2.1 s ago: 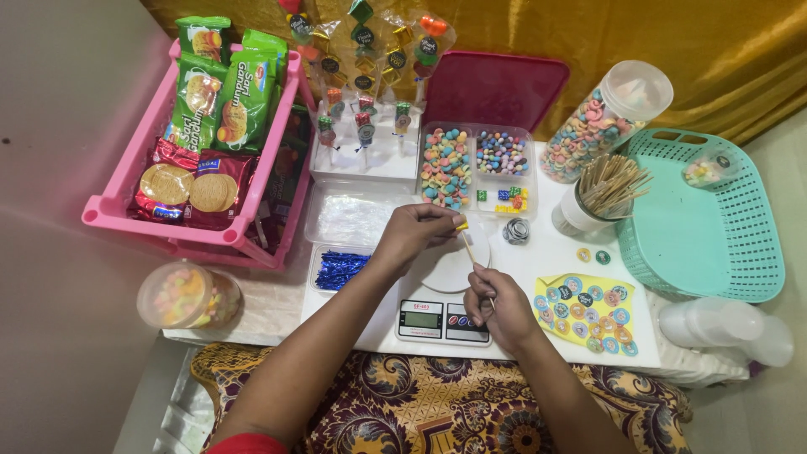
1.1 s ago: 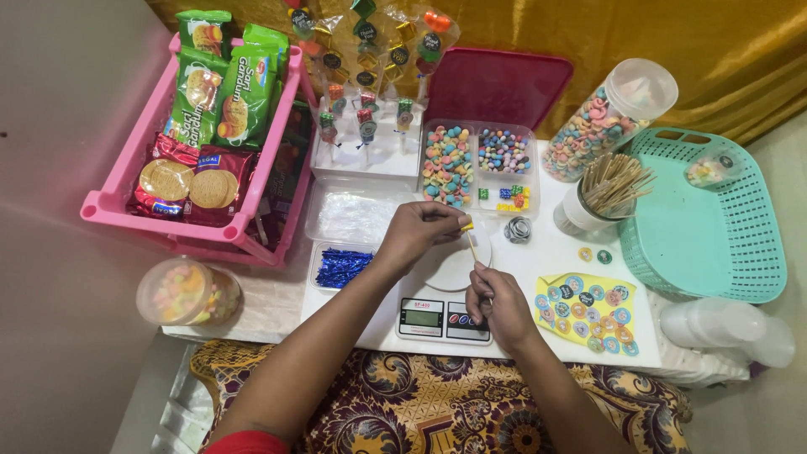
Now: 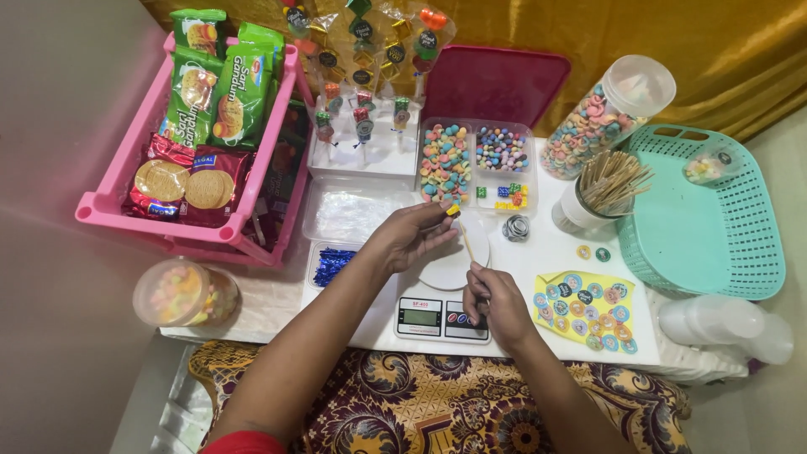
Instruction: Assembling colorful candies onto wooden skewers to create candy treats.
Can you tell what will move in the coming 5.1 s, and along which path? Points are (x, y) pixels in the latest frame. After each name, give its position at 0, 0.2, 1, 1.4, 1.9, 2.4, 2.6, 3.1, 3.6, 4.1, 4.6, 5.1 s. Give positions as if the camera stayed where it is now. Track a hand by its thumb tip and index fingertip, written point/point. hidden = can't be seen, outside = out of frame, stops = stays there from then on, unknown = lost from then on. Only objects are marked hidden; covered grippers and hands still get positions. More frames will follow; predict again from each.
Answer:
yellow cube candy: (453, 211) (452, 213) (452, 213) (454, 216) (456, 219) (461, 225) (461, 225) (471, 242) (465, 226) (446, 206) (451, 213) (454, 216)
left hand: (445, 204)/(448, 209) (445, 206)/(447, 211) (442, 209)/(448, 208) (446, 209)/(450, 210) (453, 213)/(453, 213) (460, 219)/(458, 217) (460, 220)/(458, 217) (469, 233)/(455, 209) (461, 219)/(447, 202) (440, 196)/(443, 202) (445, 205)/(448, 209) (449, 208)/(450, 210)

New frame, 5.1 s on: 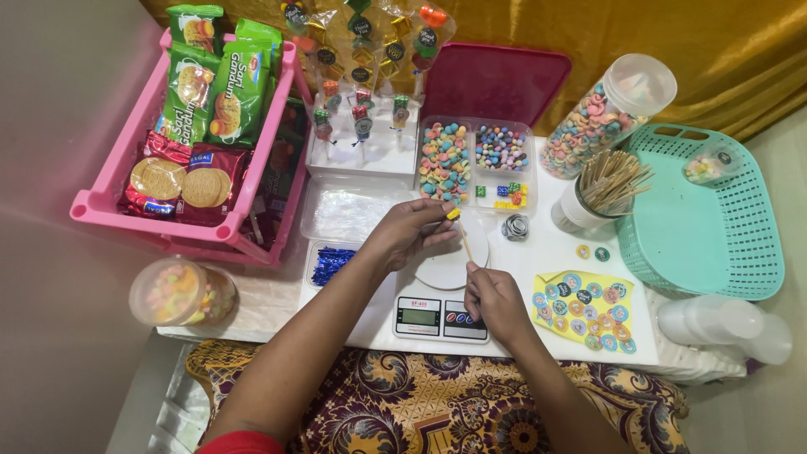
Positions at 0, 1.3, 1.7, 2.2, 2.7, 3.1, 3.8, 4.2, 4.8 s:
yellow cube candy: (453, 214) (454, 211) (453, 207) (459, 215) (462, 219) (463, 221) (462, 222) (460, 223) (465, 230)
left hand: (447, 207)/(448, 209) (450, 208)/(447, 200) (448, 213)/(443, 204) (456, 219)/(453, 208) (456, 222)/(436, 202) (454, 224)/(424, 202) (454, 222)/(422, 200) (453, 226)/(421, 195) (460, 232)/(441, 199)

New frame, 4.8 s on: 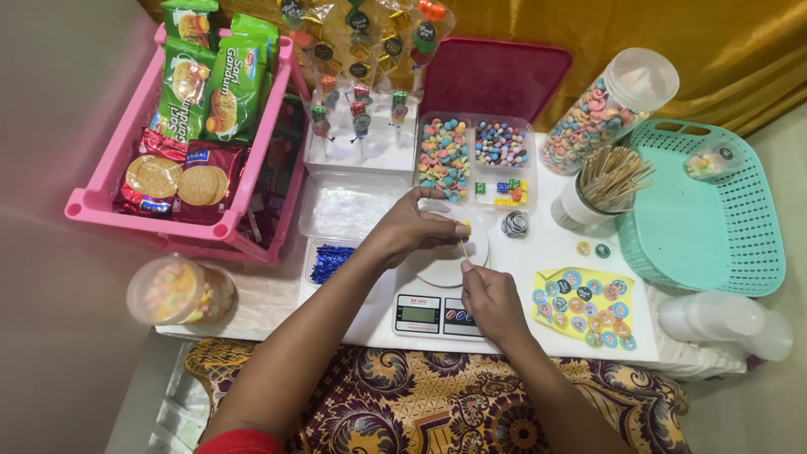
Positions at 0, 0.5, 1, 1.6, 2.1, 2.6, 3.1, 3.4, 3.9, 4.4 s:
wooden skewer: (465, 256) (465, 255) (464, 254) (468, 252) (475, 249) (480, 244) (483, 245) (487, 244) (485, 238) (485, 236)
yellow cube candy: (465, 228) (460, 223) (457, 222) (463, 218) (470, 222) (480, 237) stops
left hand: (460, 230)/(441, 197) (453, 224)/(434, 192) (449, 222)/(427, 195) (458, 220)/(427, 194) (464, 225)/(434, 196) (472, 242)/(447, 208) (473, 243)/(449, 211) stops
right hand: (469, 263)/(471, 310) (469, 263)/(470, 310) (469, 263)/(471, 309) (472, 262)/(464, 302) (479, 257)/(458, 269) (483, 256)/(464, 263) (490, 256)/(483, 238) (496, 257)/(486, 240) (497, 245)/(485, 240) (496, 246)/(489, 239)

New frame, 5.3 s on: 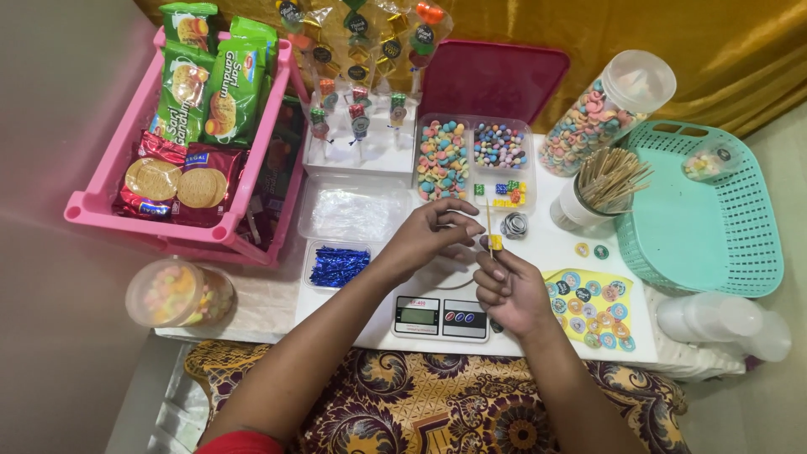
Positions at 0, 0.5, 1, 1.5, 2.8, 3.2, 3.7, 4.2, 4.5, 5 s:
wooden skewer: (490, 245) (486, 246) (481, 246) (479, 240) (477, 256) (476, 253) (478, 253) (478, 257) (477, 255) (473, 238)
yellow cube candy: (496, 242) (491, 246) (486, 246) (480, 239) (477, 248) (475, 251) (478, 250) (477, 240) stops
left hand: (476, 231)/(474, 215) (482, 248)/(487, 235) (478, 244)/(482, 239) (470, 244)/(471, 239) (465, 242)/(464, 247) (463, 243)/(463, 250) (469, 243)/(469, 246) (466, 237)/(464, 238) (464, 230)/(466, 229) (473, 249)/(474, 210)
right hand: (500, 248)/(483, 240) (494, 250)/(491, 261) (493, 248)/(475, 239) (485, 250)/(484, 246) (483, 253)/(480, 249) (479, 254)/(476, 252) (481, 252)/(479, 248) (495, 245)/(483, 235) (484, 253)/(482, 236) (484, 252)/(485, 238)

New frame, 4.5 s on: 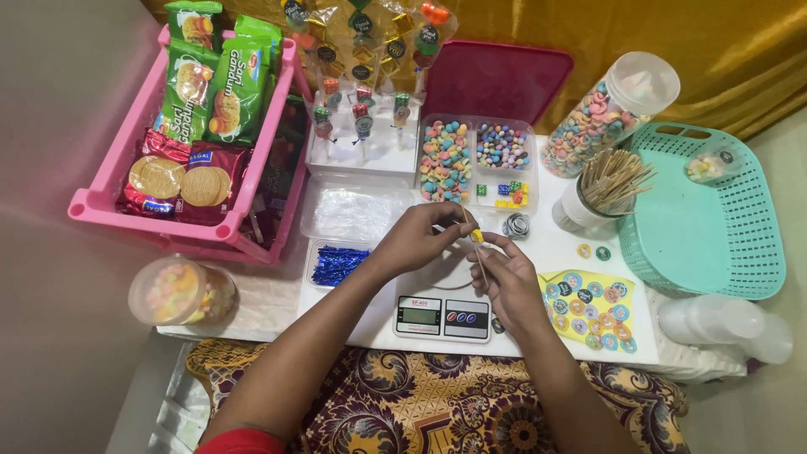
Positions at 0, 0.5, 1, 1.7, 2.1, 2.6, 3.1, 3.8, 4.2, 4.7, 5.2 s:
wooden skewer: (478, 255) (475, 237) (514, 237) (539, 232) (541, 232) (541, 230) (539, 229) (493, 236) (475, 236) (470, 243) (469, 246)
yellow cube candy: (477, 235) (474, 235) (452, 197) hidden hidden hidden hidden (483, 202) stops
left hand: (466, 230)/(468, 229) (474, 248)/(475, 209) (454, 211)/(456, 185) (492, 195)/(502, 198) (487, 193)/(495, 198) (491, 194)/(495, 199) (504, 199)/(508, 203) (451, 200)/(454, 185) (447, 193)/(448, 179) (442, 195)/(448, 181) (444, 200)/(450, 186)
right hand: (485, 253)/(484, 236) (485, 252)/(487, 238) (517, 247)/(517, 228) (547, 235)/(548, 219) (548, 233)/(550, 217) (548, 231)/(550, 216) (545, 232)/(545, 217) (500, 246)/(483, 237) (483, 251)/(464, 249) (472, 256)/(458, 252) (472, 258)/(457, 254)

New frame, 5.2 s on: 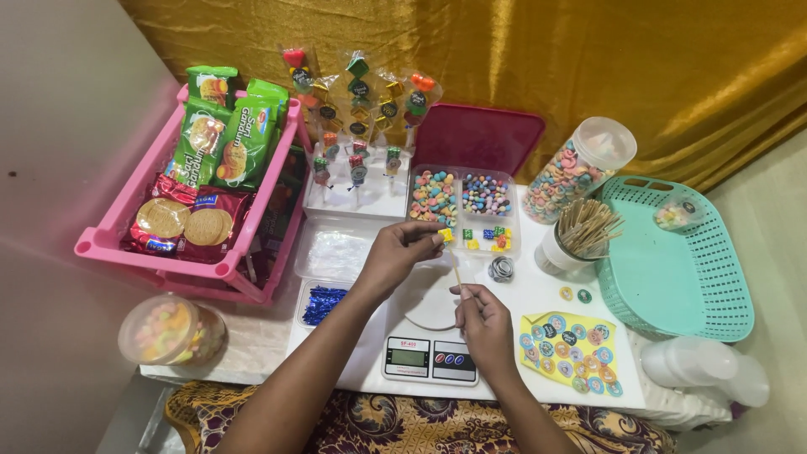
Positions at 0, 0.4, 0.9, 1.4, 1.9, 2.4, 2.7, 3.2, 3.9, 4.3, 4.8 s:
wooden skewer: (460, 284) (459, 282) (459, 282) (463, 283) (466, 279) (467, 279) (468, 280) (471, 279) (473, 275) (517, 271) (518, 267)
yellow cube candy: (445, 235) (448, 242) (453, 252) (462, 273) (465, 274) (468, 273) (466, 271) (470, 271) (472, 269) (518, 263) (519, 258)
left hand: (437, 242)/(442, 229) (441, 247)/(446, 237) (445, 260)/(451, 248) (452, 281)/(459, 269) (452, 273)/(461, 249) (459, 277)/(455, 249) (464, 277)/(454, 251) (465, 264)/(455, 256) (449, 248)/(453, 240) (480, 231)/(484, 232) (500, 236)/(494, 235)
right hand: (463, 295)/(449, 292) (461, 296)/(448, 291) (461, 297)/(449, 293) (463, 295)/(452, 291) (471, 292)/(456, 290) (472, 291)/(456, 289) (473, 292)/(457, 289) (475, 289)/(460, 288) (478, 287)/(463, 285) (519, 281)/(503, 275) (521, 276)/(504, 272)

